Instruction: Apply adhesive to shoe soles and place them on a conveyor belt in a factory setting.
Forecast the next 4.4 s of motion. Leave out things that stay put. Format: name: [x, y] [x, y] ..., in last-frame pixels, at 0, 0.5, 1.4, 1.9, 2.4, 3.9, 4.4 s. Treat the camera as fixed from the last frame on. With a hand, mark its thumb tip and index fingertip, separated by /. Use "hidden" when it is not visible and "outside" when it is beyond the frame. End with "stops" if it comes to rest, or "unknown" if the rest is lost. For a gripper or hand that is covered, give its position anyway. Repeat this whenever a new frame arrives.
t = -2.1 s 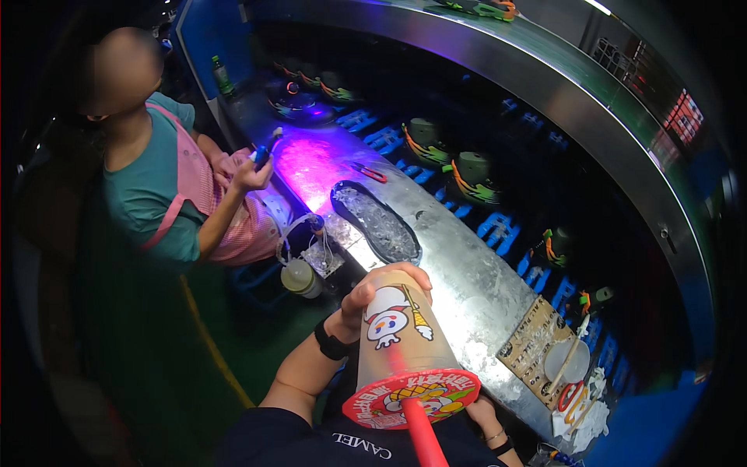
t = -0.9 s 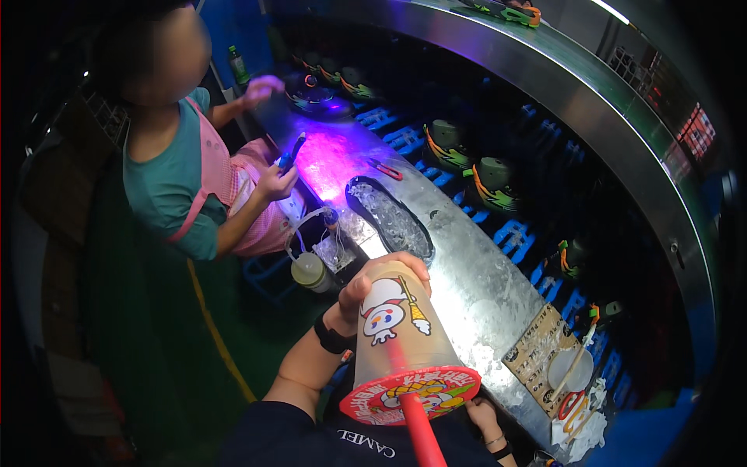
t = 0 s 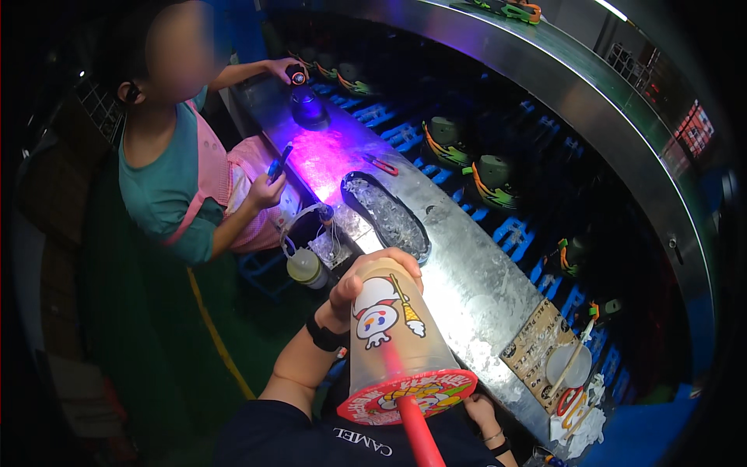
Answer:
plastic drink cup with red cartoon lid: [398, 341] [398, 342] [405, 344] [430, 321] [439, 363] hidden [424, 396]
red drinking straw: [418, 428] [417, 428] [428, 424] [459, 298] [487, 359] [456, 447] [455, 451]
left hand: [346, 287]/[416, 274] [346, 289]/[414, 275] [366, 284]/[424, 287] [414, 297]/[442, 281] [440, 330]/[466, 334] unknown
right hand: [461, 395]/[468, 406] [462, 393]/[468, 405] [462, 393]/[469, 406] [499, 376]/[502, 359] [479, 375]/[475, 345] outside [437, 457]/[447, 462]

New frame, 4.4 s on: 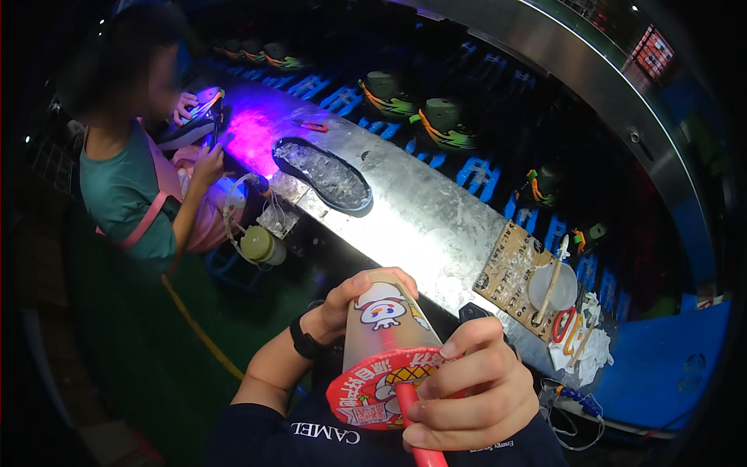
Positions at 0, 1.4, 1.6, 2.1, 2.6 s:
plastic drink cup with red cartoon lid: [389, 353] [384, 337] [371, 337] [370, 313] [384, 293]
red drinking straw: [414, 418] [419, 402] [383, 386] [370, 332] [366, 288]
left hand: [359, 274]/[413, 295] [351, 274]/[400, 287] [348, 271]/[394, 288] [347, 259]/[385, 277] [349, 245]/[387, 254]
right hand: [397, 427]/[404, 434] [404, 398]/[385, 379] [378, 383]/[359, 366] [363, 346]/[347, 322] [351, 300]/[348, 277]

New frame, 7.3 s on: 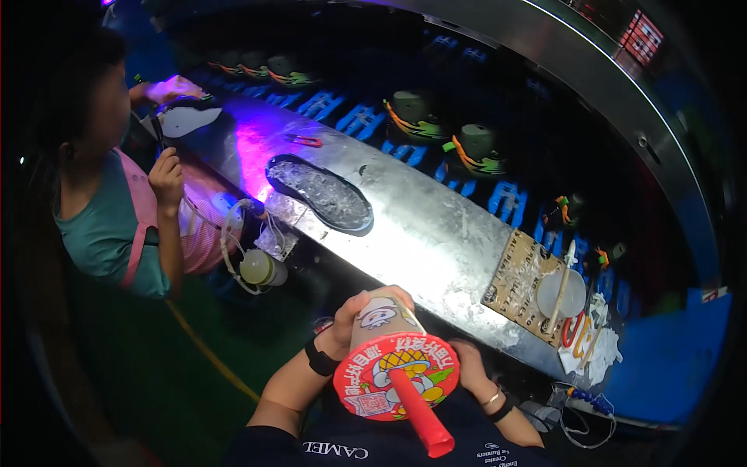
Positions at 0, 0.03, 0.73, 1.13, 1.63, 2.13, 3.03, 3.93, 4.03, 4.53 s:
plastic drink cup with red cartoon lid: [393, 358] [400, 358] [465, 362] [467, 352] [447, 358] [422, 373] [423, 384] [426, 364] stops
red drinking straw: [418, 410] [426, 411] [480, 441] [484, 434] [468, 438] [454, 453] [454, 456] [458, 432] [460, 430] [450, 436]
left hand: [357, 292]/[408, 309] [364, 290]/[416, 308] [446, 299]/[480, 304] [447, 288]/[485, 295] [419, 290]/[464, 298] [387, 317]/[440, 312] [387, 330]/[442, 311] [394, 303]/[449, 298] stops
right hand: [448, 356]/[448, 345] [457, 359]/[458, 346] [473, 379]/[478, 375] [471, 375]/[477, 373] [480, 382]/[484, 371] [451, 439]/[469, 421] outside [439, 458]/[463, 451] [445, 457]/[469, 450] [431, 463]/[456, 455]

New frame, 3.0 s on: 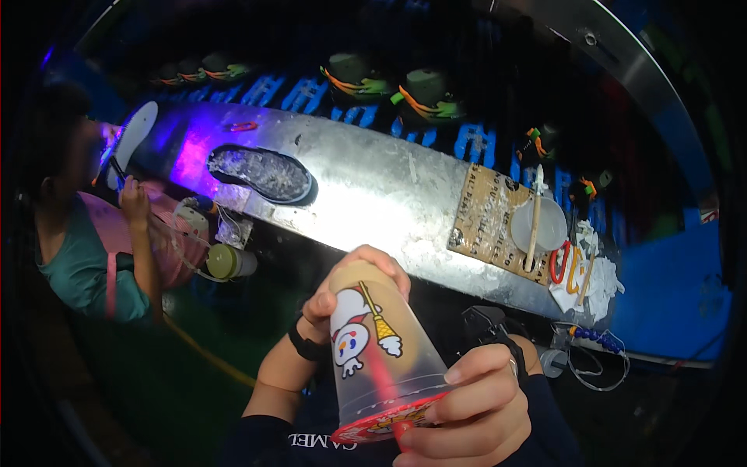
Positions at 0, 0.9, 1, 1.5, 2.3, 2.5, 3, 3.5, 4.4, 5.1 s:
plastic drink cup with red cartoon lid: [381, 353] [380, 331] [379, 331] [373, 332] [376, 301] [372, 299] [391, 280] [424, 218] [406, 227] [369, 337]
red drinking straw: [404, 438] [401, 411] [400, 411] [394, 416] [397, 382] [392, 382] [475, 325] [475, 144] [480, 188] [344, 434]
left hand: [325, 302]/[391, 269] [327, 273]/[395, 253] [326, 274]/[394, 254] [322, 275]/[392, 255] [322, 241]/[379, 240] [320, 241]/[377, 239] [338, 228]/[384, 234] [355, 204]/[397, 231] [335, 206]/[379, 231] [304, 271]/[373, 264]
right hand: [404, 452]/[411, 457] [385, 441]/[405, 435] [388, 441]/[409, 435] [380, 446]/[398, 440] [376, 430]/[396, 434] [379, 447]/[399, 443] [431, 347]/[461, 303] [460, 148]/[465, 140] [468, 188]/[472, 167] [318, 447]/[335, 443]

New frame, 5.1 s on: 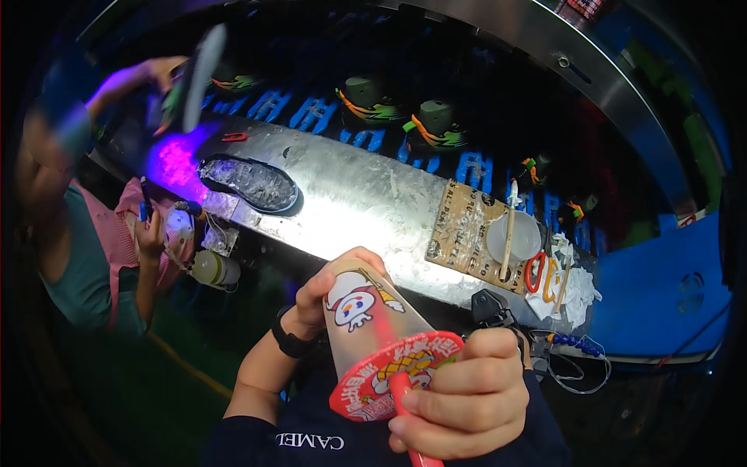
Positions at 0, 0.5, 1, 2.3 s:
plastic drink cup with red cartoon lid: [383, 339] [374, 340] [366, 334] [346, 329]
red drinking straw: [409, 414] [396, 418] [380, 416] [344, 407]
left hand: [322, 277]/[380, 272] [313, 281]/[374, 273] [310, 276]/[371, 269] [289, 272]/[352, 263]
right hand: [383, 434]/[403, 425] [374, 447]/[393, 434] [359, 436]/[377, 428] [322, 424]/[337, 418]

